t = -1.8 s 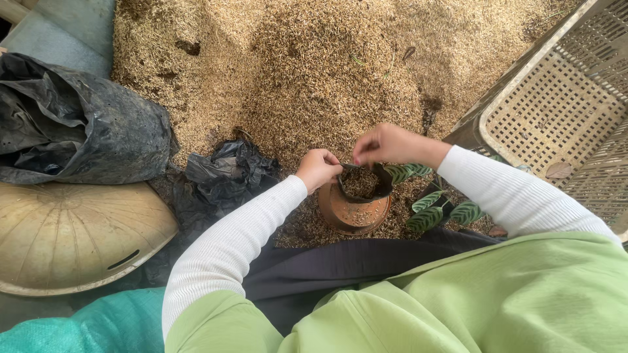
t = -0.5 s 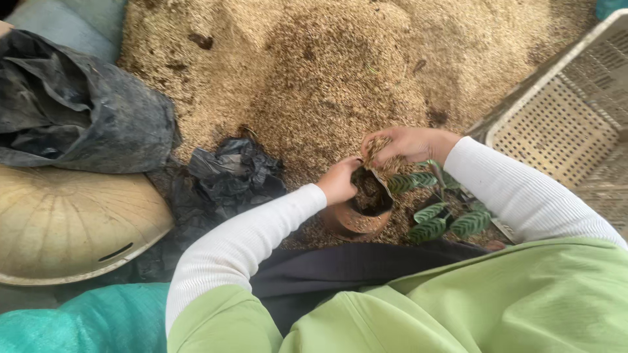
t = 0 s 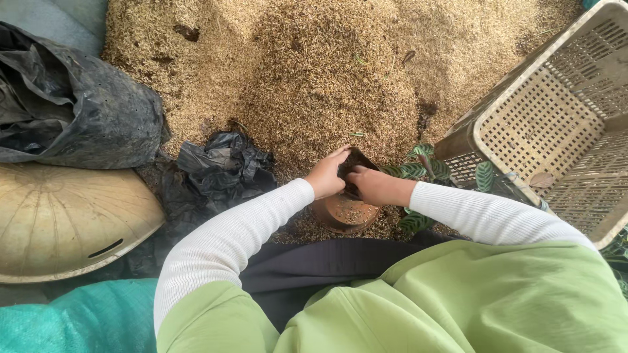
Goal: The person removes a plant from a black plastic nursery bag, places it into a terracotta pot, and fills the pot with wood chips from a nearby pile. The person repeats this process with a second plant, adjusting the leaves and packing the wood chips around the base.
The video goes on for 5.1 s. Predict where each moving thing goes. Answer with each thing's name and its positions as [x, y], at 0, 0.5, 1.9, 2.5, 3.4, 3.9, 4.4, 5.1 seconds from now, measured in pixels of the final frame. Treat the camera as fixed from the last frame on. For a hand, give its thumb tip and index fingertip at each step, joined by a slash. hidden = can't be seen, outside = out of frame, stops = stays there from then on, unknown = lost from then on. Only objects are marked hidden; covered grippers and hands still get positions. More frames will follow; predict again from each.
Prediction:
open black polybag with husk mix: [357, 171] [362, 175] [357, 174] [357, 174] [355, 176] [356, 182] [360, 181] [381, 189]
left hand: [338, 186]/[349, 151] [345, 178]/[350, 162] [344, 128]/[325, 81] [198, 131]/[167, 100] [321, 174]/[330, 166] [339, 170]/[344, 167] [342, 166]/[349, 162] [386, 178]/[392, 173]
right hand: [360, 192]/[349, 180] [351, 122]/[350, 125] [366, 89]/[356, 90] [403, 148]/[396, 137] [388, 178]/[376, 175] [357, 200]/[356, 201] [363, 189]/[351, 191] [425, 226]/[428, 220]

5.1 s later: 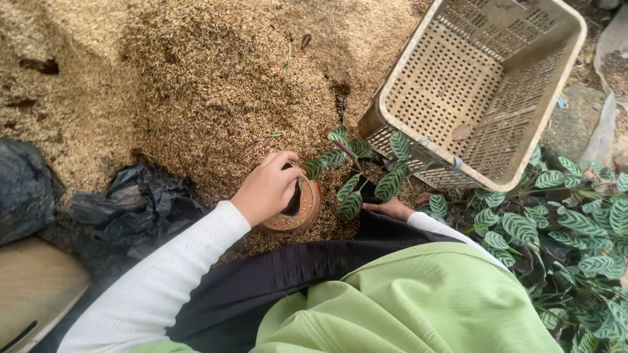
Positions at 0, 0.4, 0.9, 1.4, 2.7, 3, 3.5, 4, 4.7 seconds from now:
open black polybag with husk mix: [292, 194] [295, 194] [284, 193] [281, 181] stops
large striped-leaf plant: [360, 171] [353, 163] [276, 81] [193, 115] [196, 131] [213, 119] [211, 123] [236, 98] [233, 87]
small dusty black nursery bag: [371, 190] [363, 186] [321, 108] [225, 99] [203, 97] [200, 49] [359, 150] [364, 186] [364, 186]
left hand: [293, 182]/[299, 174] [298, 176]/[301, 171] [309, 177]/[301, 161] [202, 90]/[226, 76] [196, 112]/[216, 85] [194, 129]/[219, 110] [190, 122]/[206, 111] [255, 96]/[222, 93] [258, 112]/[244, 99]
right hand: [365, 205]/[369, 197] [362, 193]/[375, 171] [328, 121]/[331, 74] [245, 84]/[246, 54] [213, 66]/[206, 57] [237, 21]/[226, 11] [334, 125]/[322, 108] [262, 123]/[263, 67] [264, 110]/[258, 72]

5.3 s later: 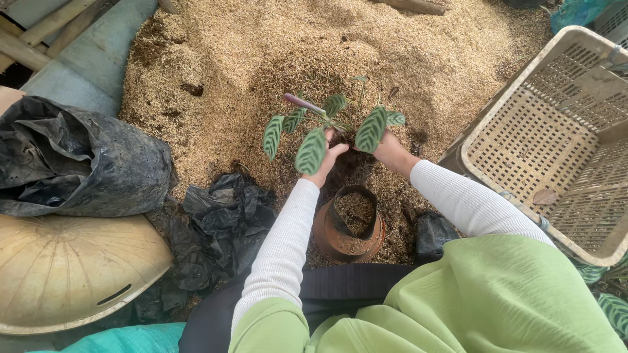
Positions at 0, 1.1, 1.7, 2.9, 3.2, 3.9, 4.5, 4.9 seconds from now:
large striped-leaf plant: [339, 129] [348, 135] [353, 131] [394, 110] [402, 114] [403, 110] [352, 115] [351, 128]
small striped-leaf offshoot: hidden hidden hidden [279, 139] [315, 117] [329, 128] [328, 117] [328, 117]
left hand: [349, 145]/[331, 127] [348, 150]/[341, 143] [345, 144]/[337, 138] [318, 143]/[316, 145] [336, 156]/[335, 148] [329, 166]/[320, 159] [369, 144]/[358, 129] [355, 142]/[352, 139]
right hand: [354, 143]/[359, 135] [355, 140]/[351, 132] [358, 140]/[353, 133] [385, 120]/[389, 119] [410, 119]/[399, 121] [400, 128]/[403, 124] [371, 133]/[368, 130] [373, 133]/[368, 128]

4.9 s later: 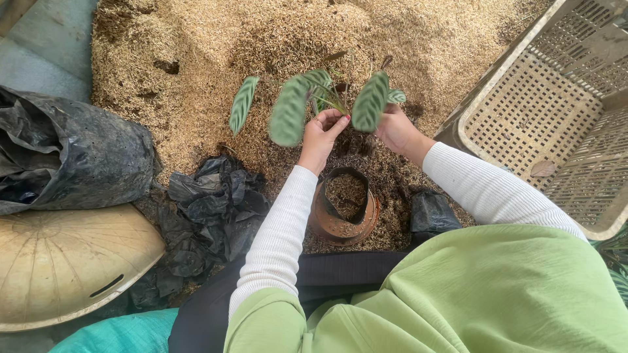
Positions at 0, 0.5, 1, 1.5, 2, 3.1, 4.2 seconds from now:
large striped-leaf plant: [341, 105] [336, 107] [333, 103] [336, 100] [335, 100] [356, 92] [359, 120]
left hand: [347, 121]/[343, 117] [343, 117]/[336, 113] [339, 118]/[335, 109] [344, 114]/[345, 108] [340, 118]/[342, 110] [356, 123]/[350, 112] [364, 137]/[356, 107]
right hand: [365, 110]/[360, 105] [353, 123]/[353, 114] [347, 127]/[344, 116] [347, 122]/[354, 116] [356, 120]/[353, 111] [360, 105]/[360, 99] [363, 137]/[356, 129]

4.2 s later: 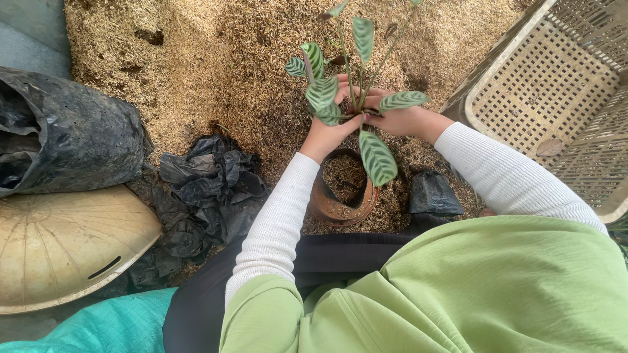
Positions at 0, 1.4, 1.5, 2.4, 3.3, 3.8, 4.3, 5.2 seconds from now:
open black polybag with husk mix: [344, 176] [344, 176] [344, 176] [344, 176] [344, 176] [344, 176] [346, 182] [348, 194]
large striped-leaf plant: [359, 100] [351, 82] [351, 80] [337, 128] [355, 162] [352, 157] stops
left hand: [365, 118]/[356, 85] [358, 97]/[351, 84] [360, 92]/[350, 79] [351, 145]/[342, 135] [345, 186]/[342, 162] [348, 183]/[341, 170] [346, 185]/[342, 174] [335, 189]/[337, 156]
right hand: [363, 119]/[356, 110] [345, 120]/[346, 99] [345, 118]/[346, 98] [338, 164]/[336, 153] [348, 181]/[340, 171] [350, 180]/[345, 172] [349, 181]/[342, 172] [352, 188]/[345, 175]

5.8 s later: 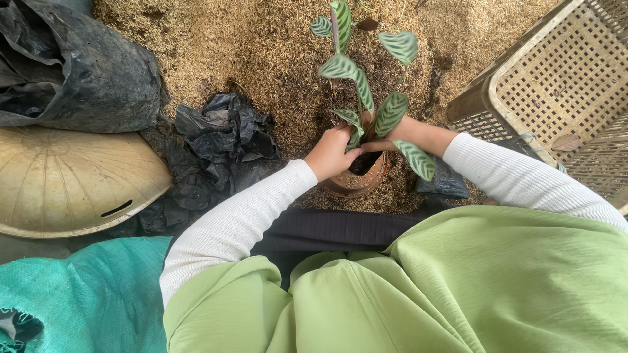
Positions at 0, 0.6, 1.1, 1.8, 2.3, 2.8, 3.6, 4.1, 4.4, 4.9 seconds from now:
open black polybag with husk mix: [361, 162] [360, 160] [359, 153] [357, 148] [362, 143] [362, 139] [357, 147] [351, 141] [343, 142] [338, 142]
large striped-leaf plant: [373, 118] [363, 121] [365, 135] [369, 138] [374, 132] [375, 135] [372, 128] [383, 136] [401, 147] [408, 163]
small striped-leaf offshoot: [336, 32] [336, 32] [336, 32] [336, 32] [336, 32] [369, 21] hidden hidden hidden hidden
left hand: [361, 152]/[361, 129] [354, 159]/[360, 134] [365, 161]/[365, 138] [355, 160]/[355, 149] [350, 160]/[361, 145] [355, 161]/[363, 148] [361, 159]/[366, 146] [355, 164]/[368, 146] [361, 171]/[363, 162] [360, 175]/[362, 170]
right hand: [365, 153]/[365, 137] [361, 147]/[357, 121] [365, 161]/[365, 134] [360, 118]/[357, 114] [386, 69]/[388, 72] [353, 60]/[354, 63] [341, 25]/[372, 17] [351, 62]/[367, 45] [373, 77]/[393, 64] [361, 141]/[354, 134]

